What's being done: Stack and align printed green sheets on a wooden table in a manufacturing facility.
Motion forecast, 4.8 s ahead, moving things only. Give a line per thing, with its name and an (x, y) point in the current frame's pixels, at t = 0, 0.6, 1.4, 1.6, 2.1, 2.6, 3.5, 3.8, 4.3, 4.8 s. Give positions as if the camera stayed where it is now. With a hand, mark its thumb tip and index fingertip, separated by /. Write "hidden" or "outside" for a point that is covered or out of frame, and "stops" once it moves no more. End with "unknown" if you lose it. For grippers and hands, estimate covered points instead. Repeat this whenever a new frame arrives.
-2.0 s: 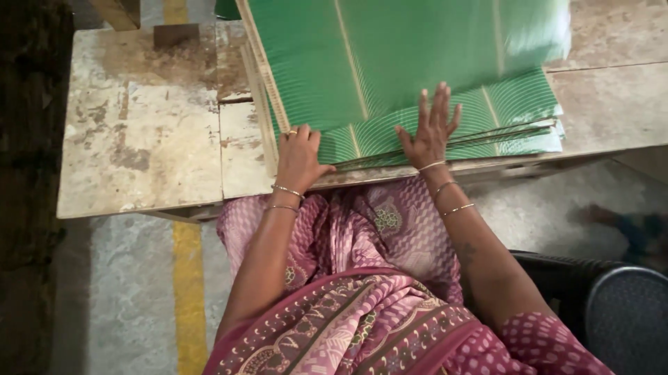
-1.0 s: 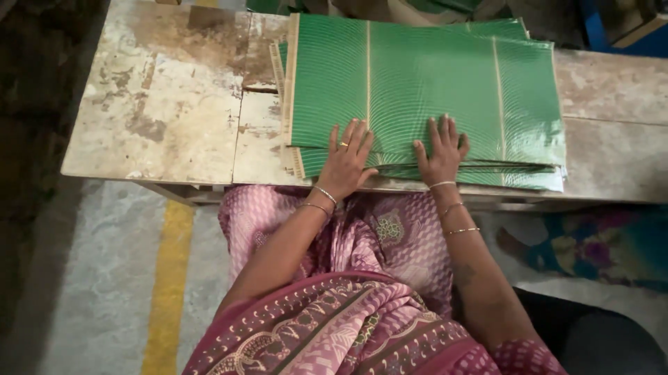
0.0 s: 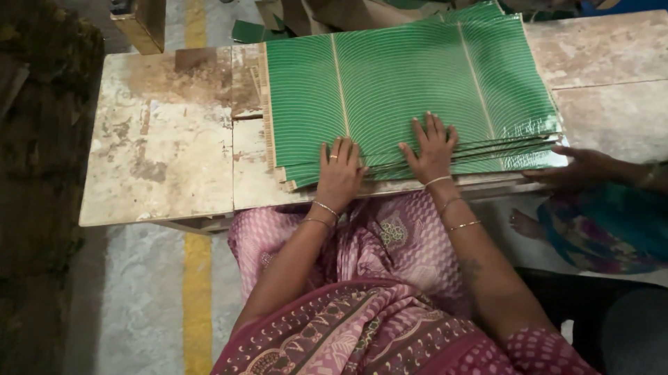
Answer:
stack of green printed sheets: (407, 99) (394, 111) (497, 95) (497, 95) (497, 95) (497, 95) (497, 95) (497, 95) (497, 95) hidden
stack of green printed sheets: hidden hidden hidden hidden hidden (395, 109) (392, 100) (402, 107) (404, 106) (404, 119)
left hand: (366, 169)/(355, 140) (364, 166)/(355, 134) (364, 179)/(348, 129) (362, 181)/(349, 131) (347, 178)/(345, 139) (350, 162)/(345, 127) (371, 189)/(350, 137) (357, 173)/(363, 155) (353, 162)/(356, 129) (358, 169)/(362, 147)
right hand: (400, 144)/(415, 118) (401, 140)/(433, 109) (391, 151)/(414, 119) (373, 165)/(390, 127) (377, 161)/(386, 125) (394, 151)/(411, 116) (489, 141)/(502, 150) (476, 139)/(486, 150) (472, 137)/(474, 145) (479, 144)/(471, 142)

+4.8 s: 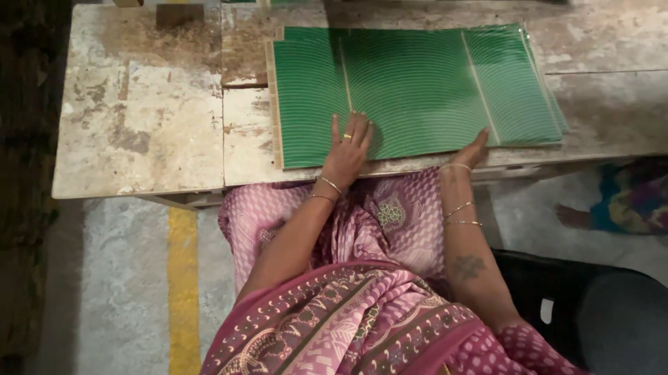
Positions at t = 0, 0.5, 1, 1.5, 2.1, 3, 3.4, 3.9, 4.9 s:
stack of green printed sheets: (412, 96) (414, 98) (419, 114) (415, 102) (418, 100) (419, 110) (417, 85) (414, 97) (407, 92)
left hand: (361, 147)/(367, 125) (356, 152)/(358, 131) (362, 149)/(372, 123) (359, 158)/(362, 149) (359, 153)/(369, 125) (361, 147)/(361, 117) (366, 157)/(358, 130) (354, 141)/(348, 117) (348, 142)/(345, 120)
right hand: (487, 127)/(478, 125) (485, 129)/(475, 131) (487, 135)/(478, 135) (482, 127)/(476, 134) (486, 130)/(475, 132) (383, 158)/(392, 134) (400, 106)/(421, 78) (402, 133)/(418, 105) (389, 120)/(411, 86)

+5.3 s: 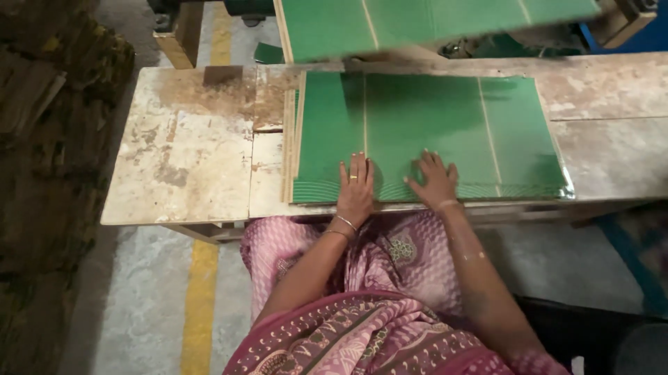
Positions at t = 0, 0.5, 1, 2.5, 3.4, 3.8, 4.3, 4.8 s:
stack of green printed sheets: (426, 138) (420, 124) (422, 139) (426, 132) (431, 133) (433, 128) (428, 128) (426, 121)
right hand: (404, 180)/(412, 160) (403, 158)/(423, 127) (421, 182)/(431, 180) (414, 183)/(420, 168) (418, 177)/(422, 168) (429, 162)/(449, 141) (423, 176)/(428, 164) (413, 161)/(429, 133)

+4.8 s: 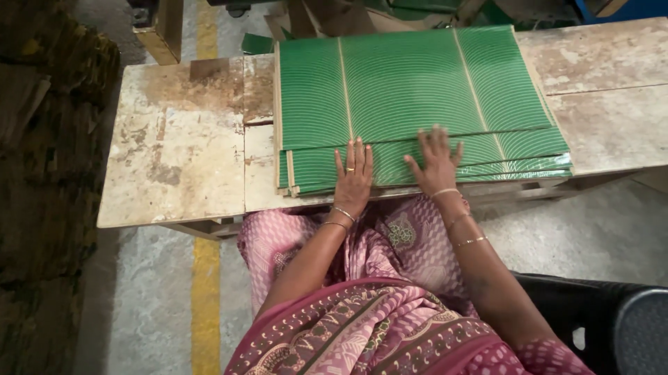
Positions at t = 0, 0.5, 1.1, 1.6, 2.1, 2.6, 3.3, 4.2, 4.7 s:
stack of green printed sheets: (417, 115) (420, 118) (420, 111) (430, 119) (432, 118) (438, 126) (435, 124) (445, 126) (418, 126)
right hand: (406, 155)/(421, 127) (417, 161)/(433, 156) (405, 157)/(414, 137) (422, 154)/(440, 139) (410, 160)/(413, 149) (414, 153)/(433, 125) (408, 143)/(431, 115) (404, 154)/(422, 123) (410, 157)/(417, 146)

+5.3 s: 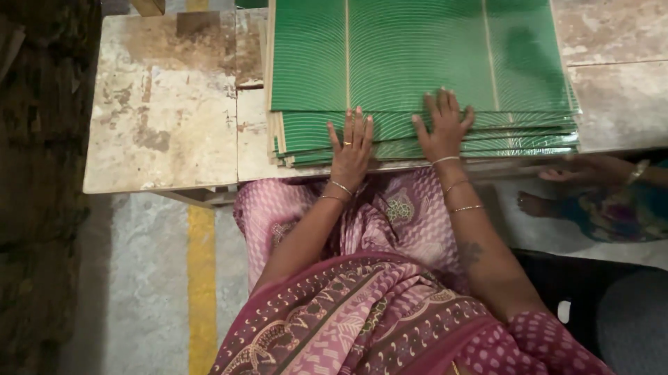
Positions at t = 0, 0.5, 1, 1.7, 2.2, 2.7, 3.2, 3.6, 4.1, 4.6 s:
stack of green printed sheets: (417, 73) (495, 90) (426, 64) (483, 16) (483, 16) (483, 16) (483, 16) (483, 16) hidden hidden
stack of green printed sheets: hidden hidden hidden (403, 67) (422, 90) (417, 82) (415, 92) (412, 90) (408, 76) (395, 75)
left hand: (365, 142)/(369, 115) (369, 142)/(374, 115) (370, 145)/(370, 115) (334, 142)/(333, 114) (358, 167)/(349, 130) (368, 162)/(360, 155) (359, 165)/(353, 153) (359, 153)/(357, 120) (286, 125)/(263, 118) (283, 94)/(270, 91)
right hand: (413, 116)/(427, 94) (437, 108)/(467, 84) (406, 122)/(424, 96) (428, 123)/(461, 94) (362, 140)/(374, 117) (408, 119)/(431, 95) (413, 126)/(436, 103) (423, 118)/(451, 102) (469, 104)/(498, 93) (496, 98)/(529, 90)

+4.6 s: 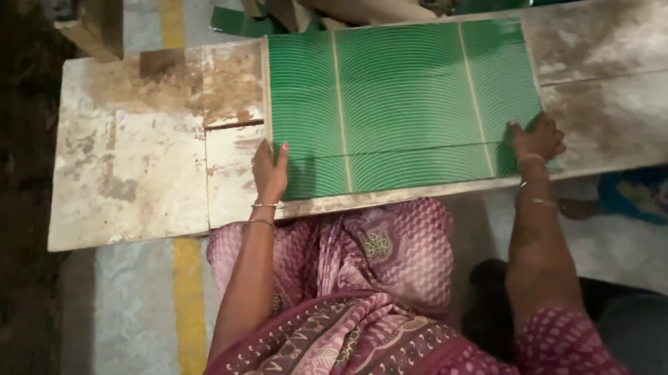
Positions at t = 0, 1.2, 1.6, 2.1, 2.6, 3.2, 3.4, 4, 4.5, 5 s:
stack of green printed sheets: (402, 109) (398, 112) (399, 97) (383, 115) (393, 108) (385, 103) (386, 105) (378, 109) (380, 117) (363, 127)
left hand: (284, 144)/(269, 138) (377, 188)/(358, 146) (376, 185)/(357, 147) (367, 188)/(359, 175) (370, 188)/(352, 159) (364, 183)/(357, 153) (365, 187)/(350, 150) (359, 185)/(360, 157) (369, 190)/(358, 161) (362, 191)/(360, 166)
right hand: (509, 123)/(543, 112) (468, 130)/(517, 114) (399, 137)/(421, 109) (404, 134)/(438, 107) (398, 148)/(418, 123) (388, 134)/(411, 105) (387, 145)/(406, 117) (390, 143)/(418, 114) (396, 163)/(419, 132) (376, 160)/(395, 129)

